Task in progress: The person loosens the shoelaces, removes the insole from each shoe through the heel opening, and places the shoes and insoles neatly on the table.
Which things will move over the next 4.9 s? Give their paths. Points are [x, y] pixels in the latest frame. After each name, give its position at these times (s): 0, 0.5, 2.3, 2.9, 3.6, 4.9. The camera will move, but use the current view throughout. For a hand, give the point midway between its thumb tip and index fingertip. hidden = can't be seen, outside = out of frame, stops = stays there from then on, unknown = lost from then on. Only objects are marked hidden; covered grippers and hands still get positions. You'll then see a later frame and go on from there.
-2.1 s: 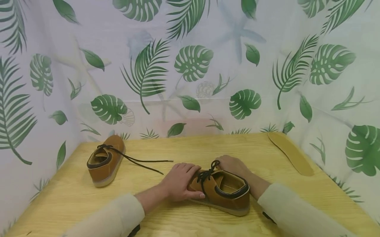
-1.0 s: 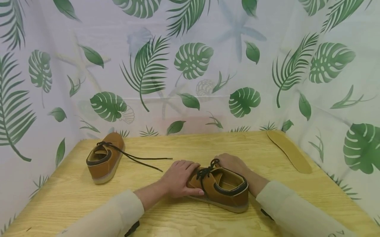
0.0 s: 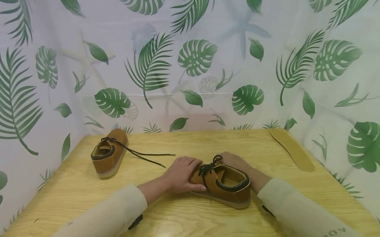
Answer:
black shoelace: [210, 167] [210, 167] [205, 168] stops

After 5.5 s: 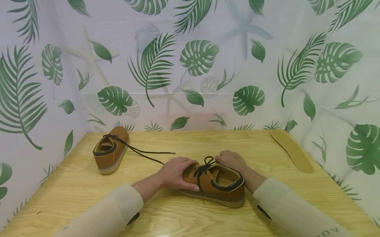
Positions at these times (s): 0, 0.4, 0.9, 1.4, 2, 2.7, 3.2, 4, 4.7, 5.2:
right hand: [221, 160] [220, 159] [218, 162] [217, 164] [219, 168] [225, 162] [226, 161] [216, 152] [219, 157] [222, 157]

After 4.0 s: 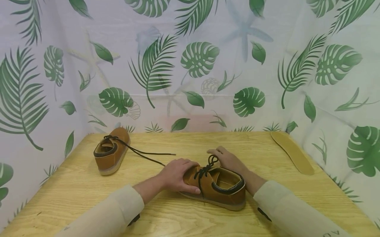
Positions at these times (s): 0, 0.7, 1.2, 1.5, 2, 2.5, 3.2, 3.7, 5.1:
right hand: [216, 153] [220, 159] [222, 159] [222, 158] [225, 161] [227, 161] [221, 158] [215, 157] [225, 161]

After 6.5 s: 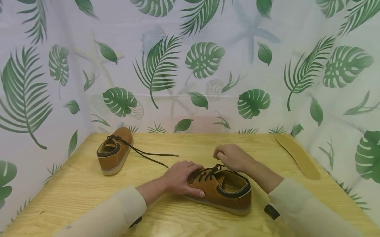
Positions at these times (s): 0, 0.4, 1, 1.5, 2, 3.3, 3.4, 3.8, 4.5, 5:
black shoelace: [214, 170] [209, 173] [213, 166] [218, 163] [222, 164] [216, 187] [216, 187] [219, 188] [218, 186] [214, 178]
right hand: [220, 154] [215, 165] [213, 155] [216, 155] [220, 152] [217, 167] [216, 167] [214, 165] [214, 163] [218, 158]

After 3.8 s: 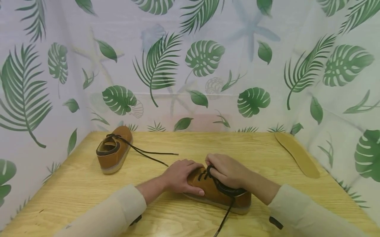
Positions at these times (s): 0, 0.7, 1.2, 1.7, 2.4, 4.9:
black shoelace: [218, 186] [218, 184] [214, 177] [216, 166] [235, 156] [219, 168]
right hand: [213, 164] [214, 162] [218, 157] [226, 147] [253, 140] unknown

